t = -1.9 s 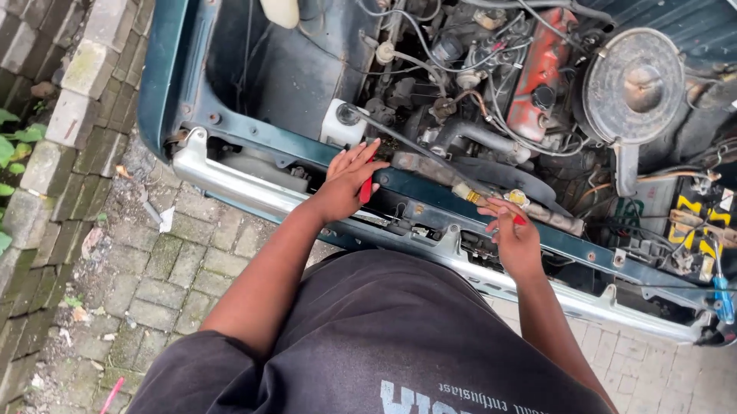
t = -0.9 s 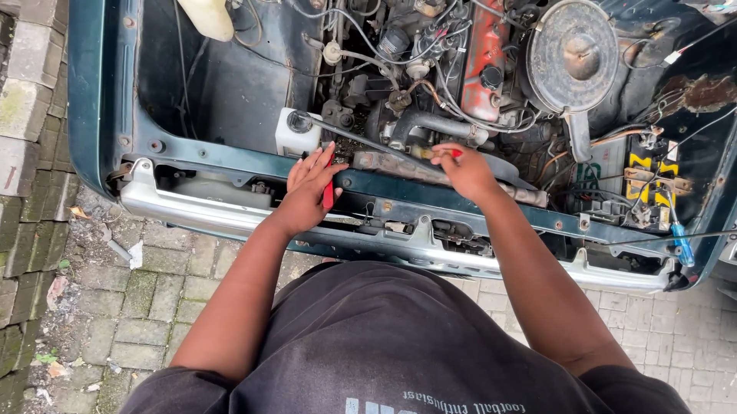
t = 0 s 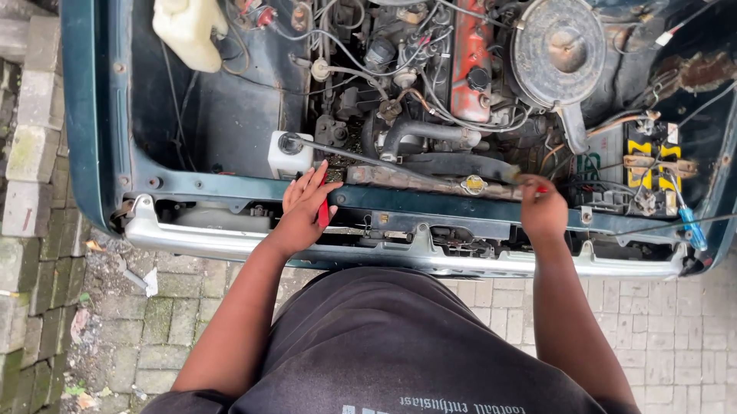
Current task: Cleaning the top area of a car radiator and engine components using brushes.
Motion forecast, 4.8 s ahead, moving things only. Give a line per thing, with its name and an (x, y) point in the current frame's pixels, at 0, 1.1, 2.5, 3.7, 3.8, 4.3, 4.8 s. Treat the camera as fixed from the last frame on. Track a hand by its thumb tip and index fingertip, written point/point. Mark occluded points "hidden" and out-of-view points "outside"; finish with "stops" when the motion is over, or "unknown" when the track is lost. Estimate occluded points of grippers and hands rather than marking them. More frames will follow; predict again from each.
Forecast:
flat paintbrush with red handle: (324, 205) (323, 201) (325, 200) (324, 201) (326, 201) (327, 201) (365, 183)
round brush with red-tipped wooden handle: (527, 183) (522, 211) (480, 211) (536, 208) (519, 209) (534, 210) (531, 229)
left hand: (335, 208)/(343, 186) (334, 204)/(342, 182) (336, 202)/(344, 180) (336, 203)/(345, 179) (337, 203)/(347, 178) (338, 202)/(347, 179) (357, 178)/(374, 172)
right hand: (529, 183)/(527, 184) (538, 222)/(521, 208) (501, 226)/(487, 211) (553, 220)/(539, 205) (533, 218)/(517, 206) (546, 222)/(534, 209) (553, 232)/(529, 223)

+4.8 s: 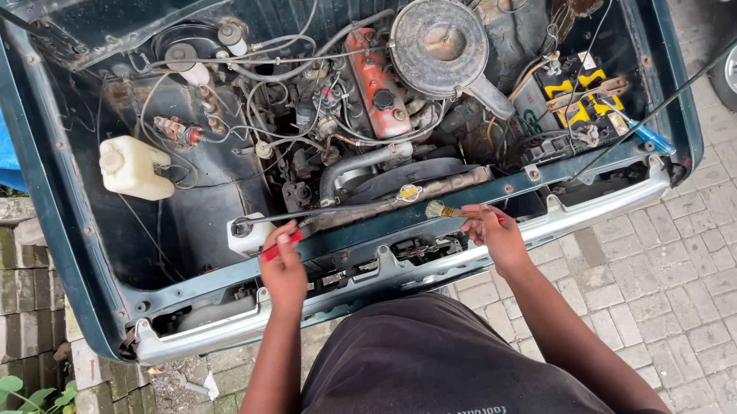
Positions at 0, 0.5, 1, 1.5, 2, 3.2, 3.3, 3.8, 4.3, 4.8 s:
flat paintbrush with red handle: (290, 239) (378, 212) (373, 220) (378, 223) (355, 249) (288, 283) (292, 278) (248, 284) (268, 262) (251, 231)
round brush with red-tipped wooden handle: (465, 214) (486, 227) (503, 215) (480, 183) (469, 197) (514, 166) (485, 181) (481, 176) (422, 219) (427, 218)
left hand: (281, 238)/(294, 227) (365, 208)/(369, 201) (360, 216)/(365, 210) (366, 221)/(370, 213) (342, 249)/(346, 238) (275, 289)/(276, 279) (286, 276)/(288, 267) (233, 288)/(233, 278) (259, 255)/(266, 244) (223, 237)/(244, 217)
right hand: (484, 208)/(463, 209) (506, 222)/(484, 222) (521, 209)/(500, 210) (495, 182)/(475, 181) (485, 185)/(466, 193) (523, 163)/(509, 163) (490, 183)/(475, 181) (488, 176)/(477, 173) (431, 216)/(420, 215) (435, 223)/(424, 215)

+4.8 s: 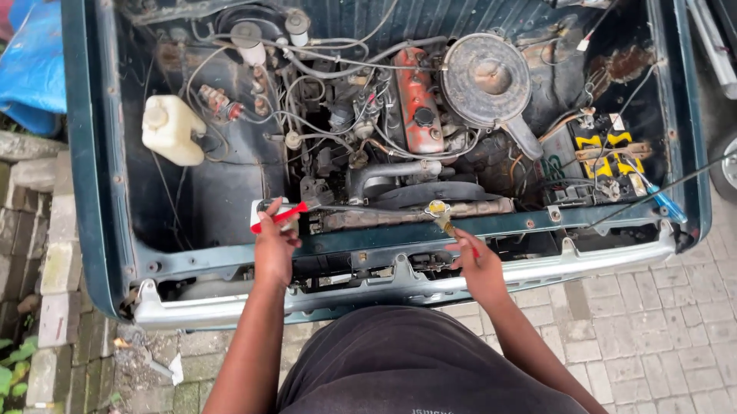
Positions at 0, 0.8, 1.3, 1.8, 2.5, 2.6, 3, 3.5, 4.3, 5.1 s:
flat paintbrush with red handle: (286, 215) (362, 185) (362, 189) (362, 186) (385, 108) (390, 78) (383, 69) (383, 70) (390, 77) (398, 78)
round brush with red-tipped wooden handle: (458, 236) (476, 191) (485, 185) (475, 172) (434, 113) (427, 124) (409, 125) (410, 122) (412, 113) (418, 107)
left hand: (259, 215)/(281, 200) (381, 203)/(379, 186) (381, 201)/(375, 190) (381, 201)/(374, 184) (400, 117)/(407, 111) (402, 84)/(408, 83) (393, 79)/(399, 76) (393, 79)/(398, 76) (402, 81)/(400, 86) (413, 86)/(409, 87)
right hand: (466, 242)/(455, 233) (487, 192)/(474, 188) (492, 186)/(485, 184) (491, 177)/(490, 192) (426, 108)/(429, 113) (426, 108)/(434, 122) (402, 121)/(404, 121) (404, 119)/(407, 120) (406, 112)/(409, 116) (408, 133)/(409, 141)

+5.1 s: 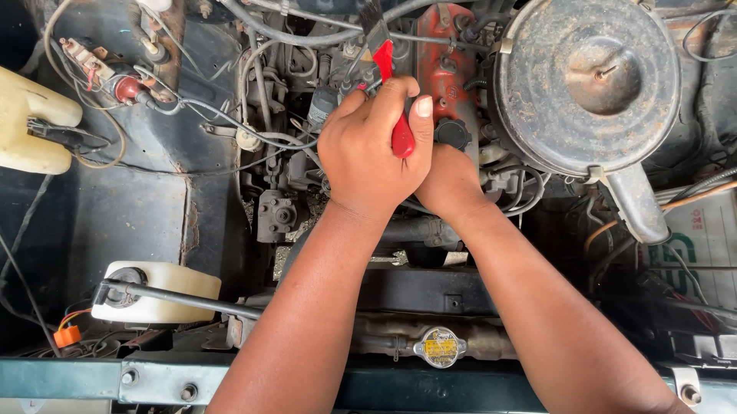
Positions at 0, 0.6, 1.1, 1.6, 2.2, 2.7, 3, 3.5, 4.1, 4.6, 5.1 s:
flat paintbrush with red handle: (387, 72) (375, 72) (379, 72) (389, 92) (413, 130) (398, 111) (386, 114) (388, 119) (383, 126) (389, 129) (391, 129)
round brush with red-tipped wooden handle: (443, 127) (453, 120) (434, 127) (469, 107) (471, 104) (434, 132) (436, 126) hidden hidden hidden hidden
left hand: (421, 100)/(415, 98) (407, 92)/(403, 95) (409, 93)/(411, 91) (401, 91)/(407, 96) (426, 116)/(412, 157) (411, 87)/(397, 129) (398, 87)/(385, 120) (399, 93)/(386, 125) (396, 94)/(388, 119) (399, 97)/(393, 119) (401, 96)/(395, 117)
right hand: (418, 169)/(418, 183) (441, 111)/(440, 112) (420, 125)/(430, 121) (464, 98)/(452, 101) (473, 92)/(459, 101) (430, 140)/(423, 135) (427, 133)/(428, 116) (432, 136)/(436, 133) (427, 141)/(439, 142) (434, 159)/(433, 159) (431, 157)/(435, 152)

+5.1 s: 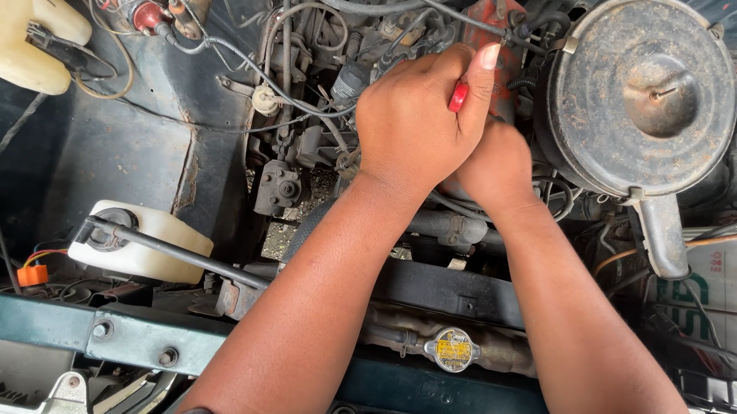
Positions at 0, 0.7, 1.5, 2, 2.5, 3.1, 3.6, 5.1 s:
flat paintbrush with red handle: (458, 97) (461, 98) (407, 58) (417, 67) (419, 62) (411, 56) (428, 45) (427, 48)
round brush with red-tipped wooden handle: hidden hidden (469, 113) (480, 91) (499, 77) (482, 100) (466, 120) (436, 141)
left hand: (487, 56)/(462, 85) (490, 59)/(461, 94) (431, 27)/(415, 61) (441, 46)/(415, 84) (444, 45)/(417, 86) (431, 37)/(410, 66) (437, 28)/(432, 44) (435, 27)/(433, 43)
right hand: (463, 150)/(467, 146) (463, 153)/(464, 159) (482, 102)/(470, 107) (494, 99)/(477, 94) (525, 91)/(496, 82) (509, 97)/(480, 95) (494, 103)/(463, 115) (422, 139)/(422, 140)

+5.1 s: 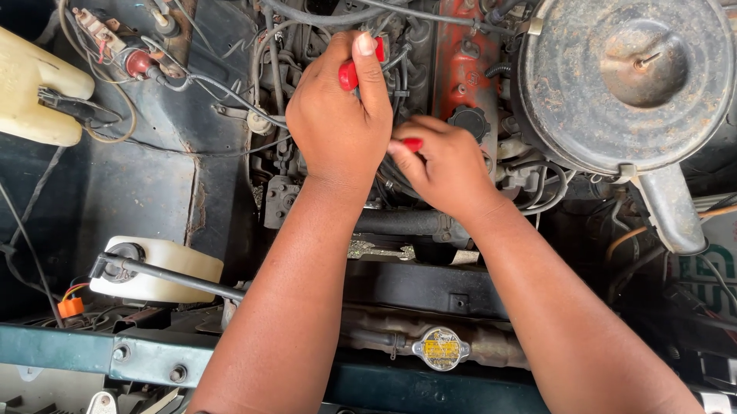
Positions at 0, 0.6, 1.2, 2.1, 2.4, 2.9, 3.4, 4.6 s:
flat paintbrush with red handle: (364, 62) (360, 62) (373, 68) (374, 66) (382, 71) (398, 79) (402, 78) (403, 63)
round brush with red-tipped wooden handle: (404, 145) (407, 145) (427, 124) (421, 144) (423, 150) (442, 128) (471, 95) (476, 85)
left hand: (361, 44)/(374, 54) (355, 45)/(372, 54) (370, 53)/(382, 64) (364, 54)/(385, 60) (373, 60)/(392, 63) (388, 68)/(409, 67) (393, 68)/(412, 74) (401, 55)/(414, 59)
right hand: (388, 145)/(392, 145) (398, 139)/(403, 152) (434, 102)/(442, 109) (414, 143)/(412, 149) (416, 157)/(433, 163) (431, 143)/(440, 147) (474, 85)/(466, 82) (492, 77)/(475, 76)

